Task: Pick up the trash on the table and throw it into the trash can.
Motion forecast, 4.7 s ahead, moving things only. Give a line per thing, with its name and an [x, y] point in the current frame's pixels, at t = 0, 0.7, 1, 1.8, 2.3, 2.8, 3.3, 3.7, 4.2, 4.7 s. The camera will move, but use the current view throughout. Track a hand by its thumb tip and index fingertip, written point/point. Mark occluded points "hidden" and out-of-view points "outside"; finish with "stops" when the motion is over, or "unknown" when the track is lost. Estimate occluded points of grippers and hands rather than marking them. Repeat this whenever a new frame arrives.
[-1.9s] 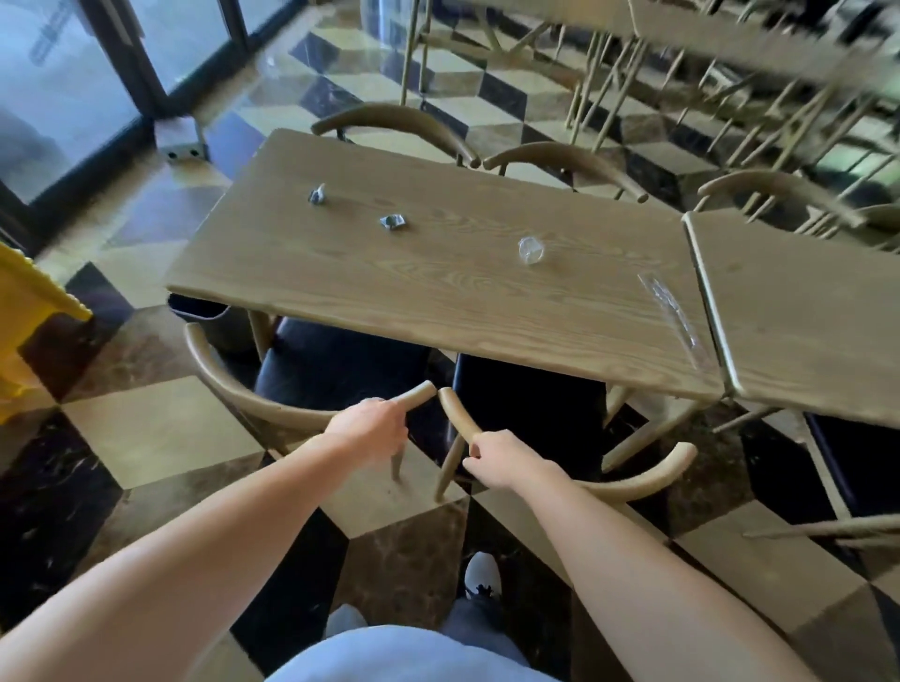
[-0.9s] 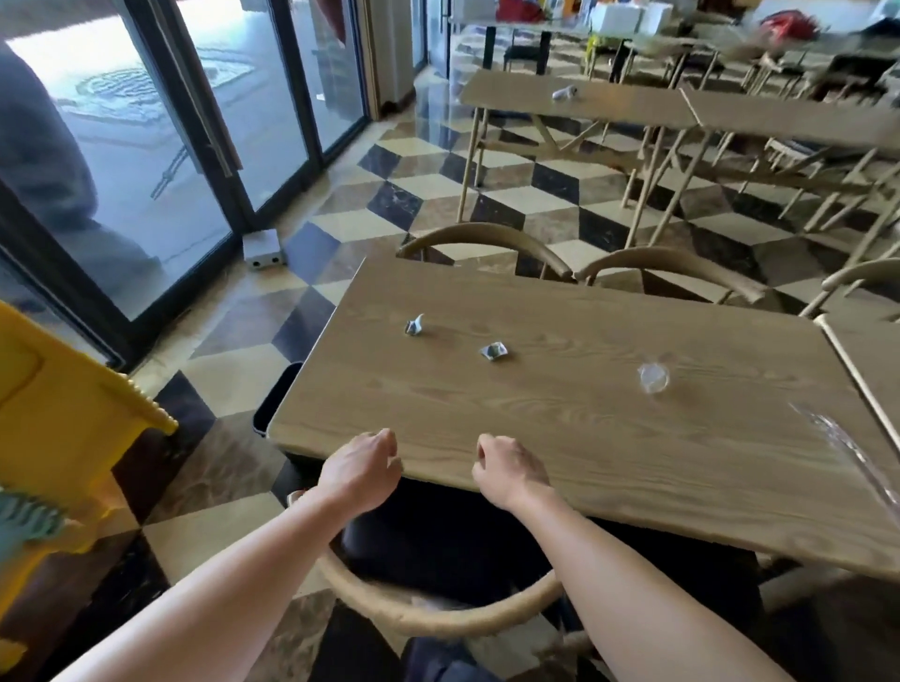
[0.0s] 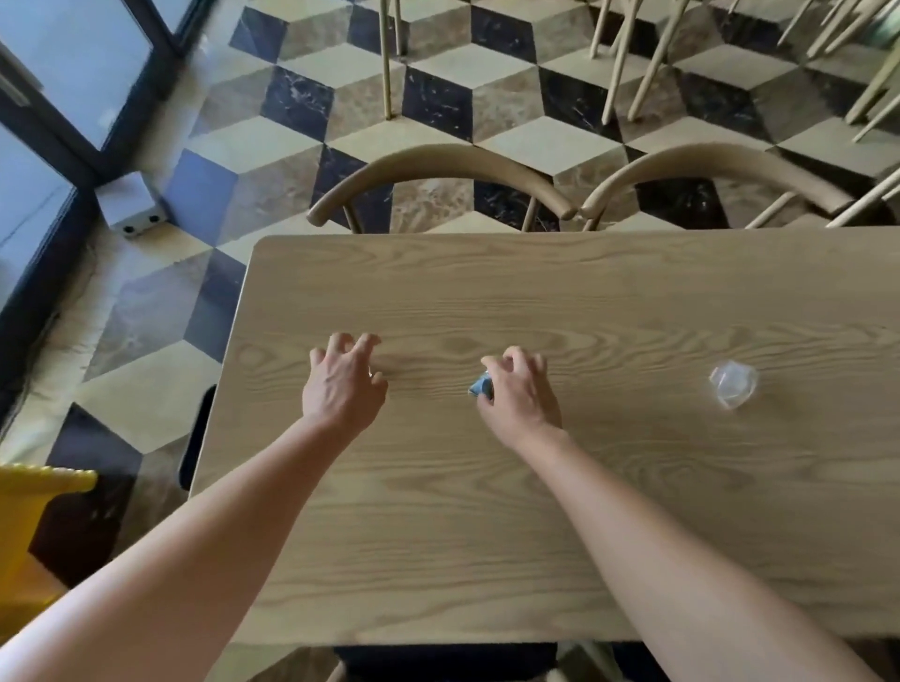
crumpled blue and silver wrapper: [482, 385] [410, 485] [278, 540] [37, 541] [86, 469] [108, 441] hidden hidden hidden hidden
left hand: [376, 372]/[376, 337] [291, 469]/[308, 459] [150, 560]/[170, 547] outside [31, 423]/[40, 421] [114, 391]/[129, 382] [47, 374]/[61, 371] [46, 384]/[58, 384] [165, 545]/[181, 538] [310, 584]/[332, 571]
right hand: [490, 390]/[488, 370] [410, 494]/[402, 479] [262, 554]/[251, 540] [1, 549]/outside [58, 462]/[63, 446] [80, 437]/[98, 417] [80, 440]/[100, 437] [64, 486]/[90, 486] [190, 669]/[253, 660] outside

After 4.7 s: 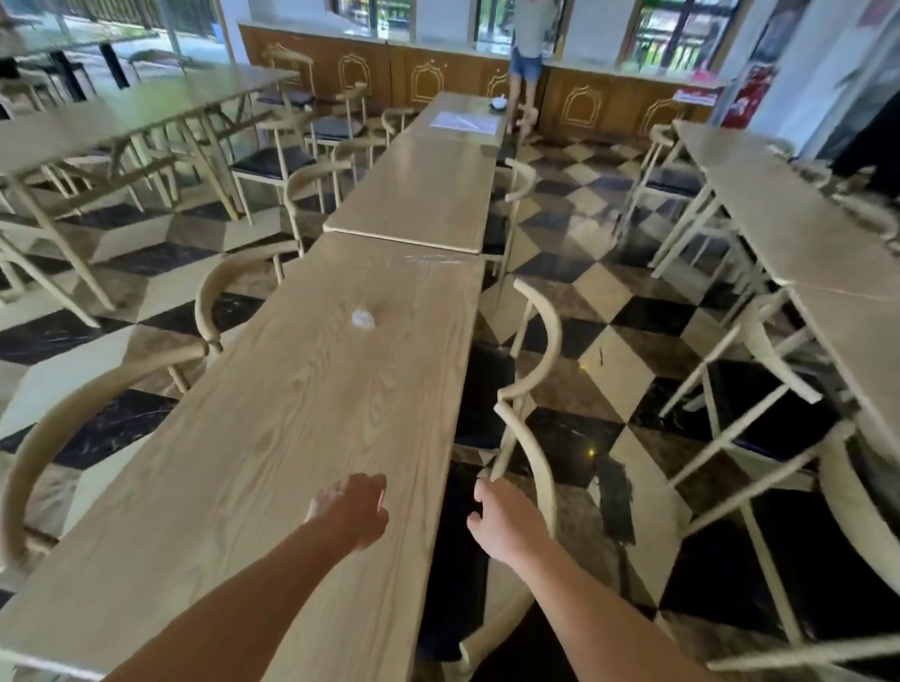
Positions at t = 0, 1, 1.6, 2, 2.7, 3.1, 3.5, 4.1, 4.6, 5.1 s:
long clear plastic sleeve: [436, 259] [436, 259] [436, 259] [436, 259] [436, 259] [431, 283] [434, 313] [478, 302] [556, 343] [619, 545]
left hand: [383, 497]/[381, 492] [626, 406]/[619, 406] [550, 297]/[544, 298] [478, 284]/[476, 287] [433, 294]/[430, 298] [403, 304]/[396, 306] [380, 327]/[372, 322] [467, 343]/[454, 336] [572, 373]/[565, 390] outside
right hand: [469, 507]/[474, 489] [679, 424]/[677, 417] [591, 298]/[592, 294] [520, 257]/[519, 254] [437, 269]/[427, 263] [451, 289]/[436, 284] [455, 312]/[433, 307] [499, 304]/[476, 298] [555, 353]/[536, 356] [618, 562]/[608, 593]

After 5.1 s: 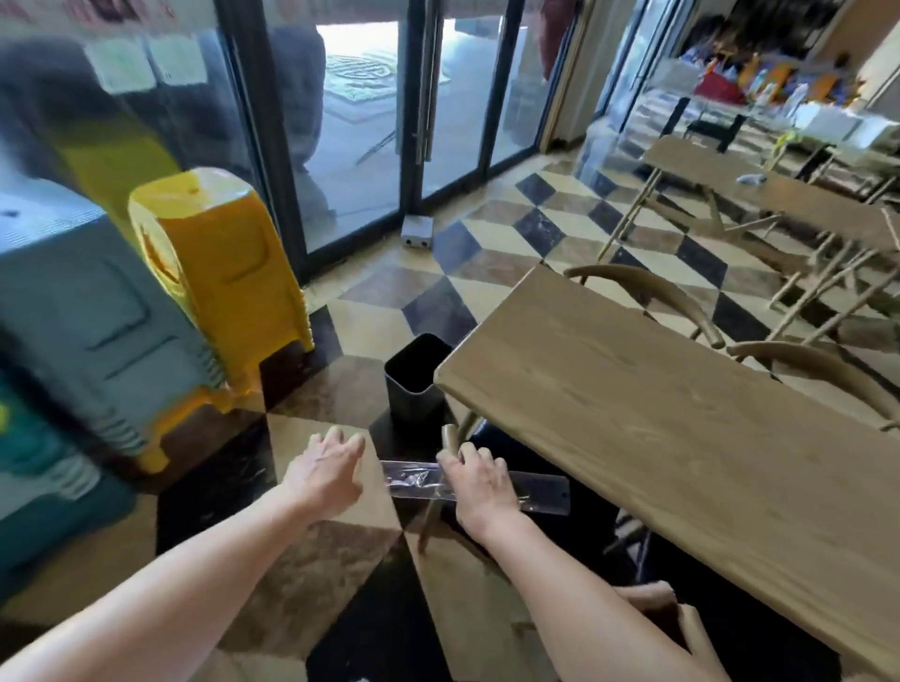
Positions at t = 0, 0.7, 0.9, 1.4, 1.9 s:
long clear plastic sleeve: [471, 485] [371, 357] [379, 320] [428, 291] [434, 341]
left hand: [355, 476]/[363, 445] [315, 344]/[323, 332] [333, 307]/[341, 296] [392, 291]/[400, 289] [418, 340]/[424, 336]
right hand: [459, 484]/[444, 455] [391, 362]/[377, 343] [390, 329]/[388, 314] [425, 303]/[438, 295] [418, 344]/[436, 349]

